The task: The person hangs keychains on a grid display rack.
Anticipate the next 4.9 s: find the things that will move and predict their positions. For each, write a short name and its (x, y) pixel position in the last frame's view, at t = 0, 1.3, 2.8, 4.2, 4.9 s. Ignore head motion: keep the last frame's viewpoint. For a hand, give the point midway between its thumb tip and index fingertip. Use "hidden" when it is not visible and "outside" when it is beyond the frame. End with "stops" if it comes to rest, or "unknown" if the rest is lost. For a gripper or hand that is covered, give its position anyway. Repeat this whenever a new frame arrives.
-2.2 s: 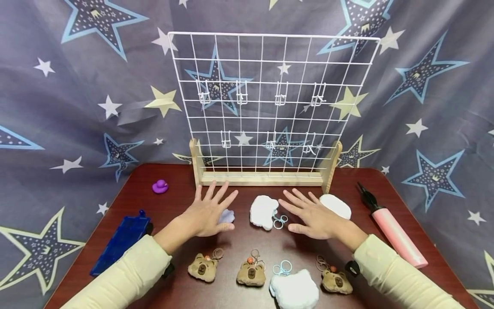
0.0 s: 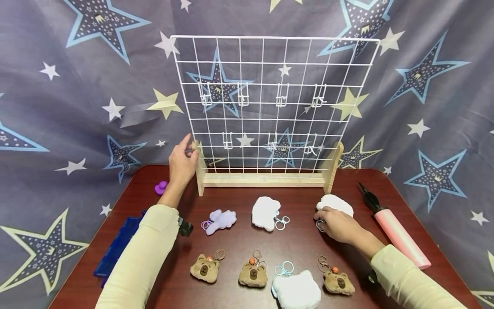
white Hello Kitty plush keychain: (336, 205) (336, 205) (318, 212) (317, 134) (315, 134)
right hand: (312, 222) (318, 223) (320, 191) (322, 105) (325, 111)

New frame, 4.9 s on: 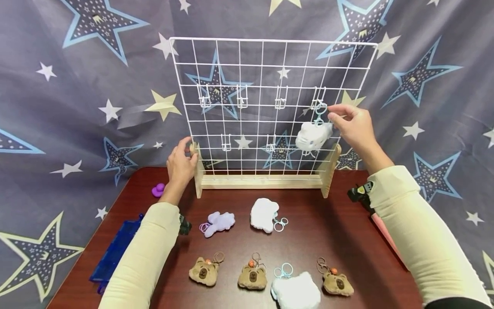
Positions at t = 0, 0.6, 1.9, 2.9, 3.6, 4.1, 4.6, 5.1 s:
brown capybara plush keychain: (337, 285) (337, 285) (337, 285) (337, 285) (338, 284) (335, 276) (330, 268) (319, 248)
right hand: (323, 113) (328, 149) (314, 241) (315, 265) (317, 261) (318, 256) (317, 248) (319, 232)

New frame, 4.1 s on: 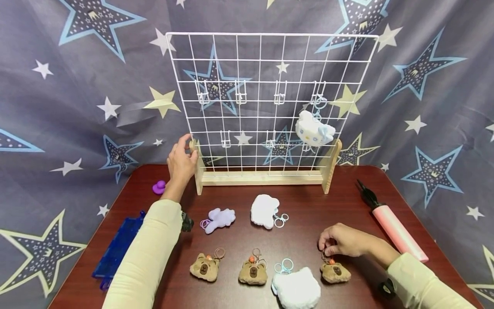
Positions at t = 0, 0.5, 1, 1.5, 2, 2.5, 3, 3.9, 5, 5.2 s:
brown capybara plush keychain: (335, 272) (330, 264) (319, 244) (308, 222) (303, 185) (289, 153) (278, 130) (275, 124) stops
right hand: (318, 252) (317, 244) (319, 228) (315, 206) (308, 169) (295, 134) (284, 109) (280, 102) (280, 155) (280, 164)

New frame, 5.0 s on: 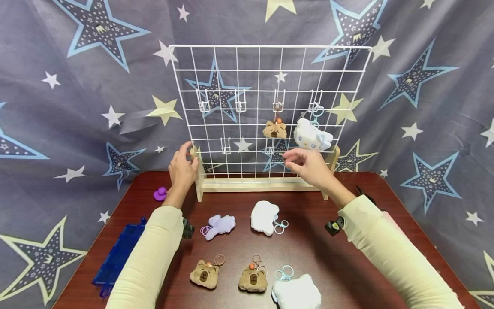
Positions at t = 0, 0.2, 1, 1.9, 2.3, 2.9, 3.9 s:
right hand: (279, 161) (280, 170) (278, 219) (272, 227) (273, 226) (273, 225) (278, 219)

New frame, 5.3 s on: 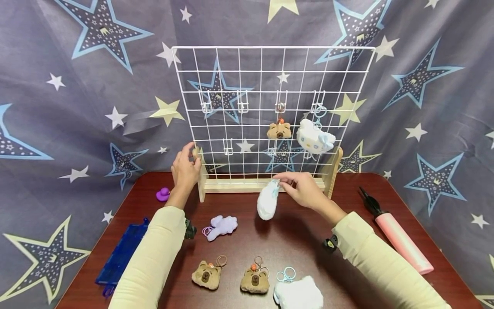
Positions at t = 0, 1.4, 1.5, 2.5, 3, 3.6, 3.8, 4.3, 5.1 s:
white Hello Kitty plush keychain: (268, 201) (247, 147) (246, 144) (243, 139) stops
right hand: (271, 181) (246, 116) (245, 112) (243, 108) (245, 112) (256, 132) (259, 143) (265, 167) (279, 214)

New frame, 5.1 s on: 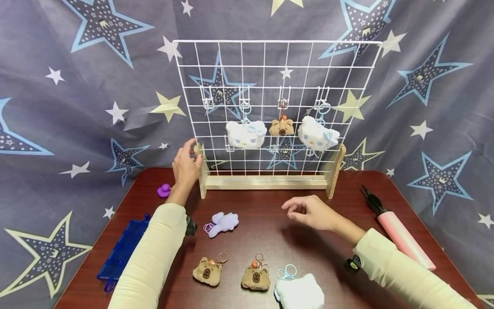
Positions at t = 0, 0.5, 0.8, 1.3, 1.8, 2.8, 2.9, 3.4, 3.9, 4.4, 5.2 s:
white Hello Kitty plush keychain: (299, 292) (299, 292) (299, 292) (299, 292) (299, 292) (299, 291) (298, 290) (294, 274) (284, 241) (281, 223) (259, 188)
right hand: (281, 212) (283, 242) (285, 254) (285, 263) (284, 266) (286, 258) (285, 256) (285, 241) (282, 221) (276, 199) (255, 167)

